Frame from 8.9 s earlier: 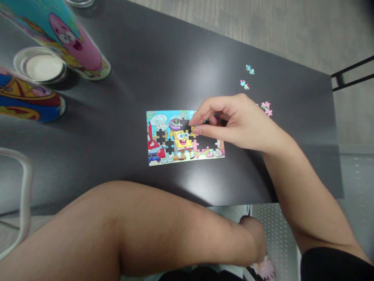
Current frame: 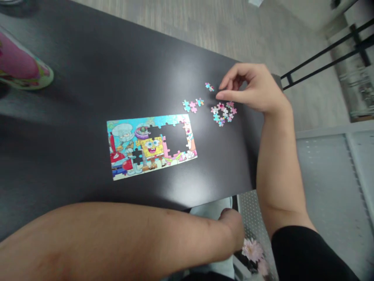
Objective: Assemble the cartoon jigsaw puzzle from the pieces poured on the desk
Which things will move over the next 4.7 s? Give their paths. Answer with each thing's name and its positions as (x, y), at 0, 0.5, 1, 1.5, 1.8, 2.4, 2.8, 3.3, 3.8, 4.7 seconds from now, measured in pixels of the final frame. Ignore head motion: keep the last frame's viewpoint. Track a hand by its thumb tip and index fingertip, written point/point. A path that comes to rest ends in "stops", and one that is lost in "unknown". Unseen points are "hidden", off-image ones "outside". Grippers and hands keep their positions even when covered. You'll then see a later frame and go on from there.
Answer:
blue puzzle piece with orange edge: (200, 101) (200, 101) (200, 101) (200, 101) (202, 100) (200, 92) (203, 92) (217, 82) (215, 87) (215, 85)
right hand: (209, 102)/(223, 92) (208, 108)/(216, 98) (198, 108)/(206, 97) (195, 111)/(202, 101) (195, 110)/(206, 99) (194, 103)/(205, 90) (197, 101)/(209, 90) (213, 83)/(224, 79) (210, 86)/(222, 81) (208, 88)/(213, 84)

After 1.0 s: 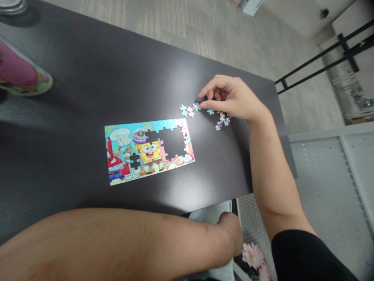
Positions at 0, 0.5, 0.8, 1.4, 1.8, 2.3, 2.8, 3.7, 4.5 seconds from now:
blue puzzle piece with orange edge: (197, 106) (197, 105) (199, 104) (197, 97) (200, 97) (213, 87) (211, 91) stops
right hand: (195, 112)/(203, 101) (193, 115)/(199, 105) (193, 114)/(203, 103) (192, 108)/(202, 95) (194, 106)/(206, 94) (209, 88)/(221, 84) (207, 91)/(218, 86) (205, 92)/(210, 88) (200, 101)/(210, 90)

